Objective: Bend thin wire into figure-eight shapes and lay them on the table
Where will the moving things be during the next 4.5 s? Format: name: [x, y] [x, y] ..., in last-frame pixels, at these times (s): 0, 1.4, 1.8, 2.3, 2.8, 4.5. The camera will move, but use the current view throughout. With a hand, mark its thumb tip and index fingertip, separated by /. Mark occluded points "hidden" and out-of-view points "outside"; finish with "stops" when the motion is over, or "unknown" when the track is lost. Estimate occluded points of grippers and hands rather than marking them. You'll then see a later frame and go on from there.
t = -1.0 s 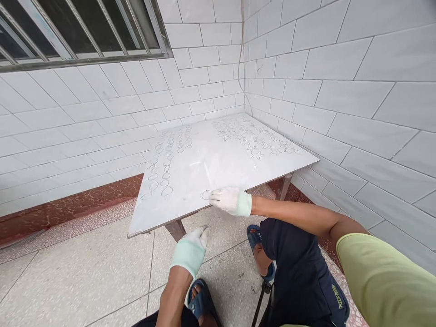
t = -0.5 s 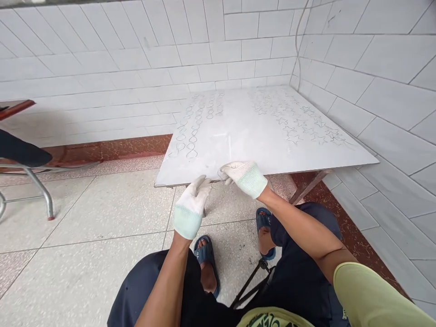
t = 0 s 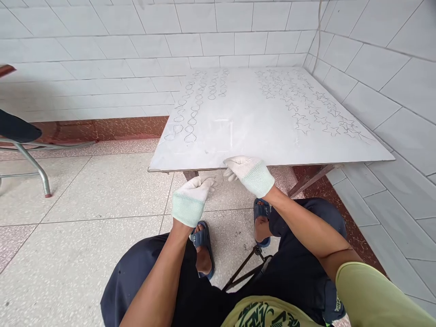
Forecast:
thin metal wire: [221, 173] [223, 179] [225, 172] [213, 173] [238, 191] [228, 215]
left hand: [214, 178]/[215, 178] [219, 180]/[220, 182] [214, 178]/[210, 184] [173, 168]/[173, 170] [231, 192]/[234, 187] [239, 208]/[238, 215]
right hand: [224, 162]/[219, 166] [228, 174]/[227, 182] [236, 168]/[238, 176] [239, 182]/[254, 185] [236, 189]/[255, 191] [249, 197]/[247, 197]

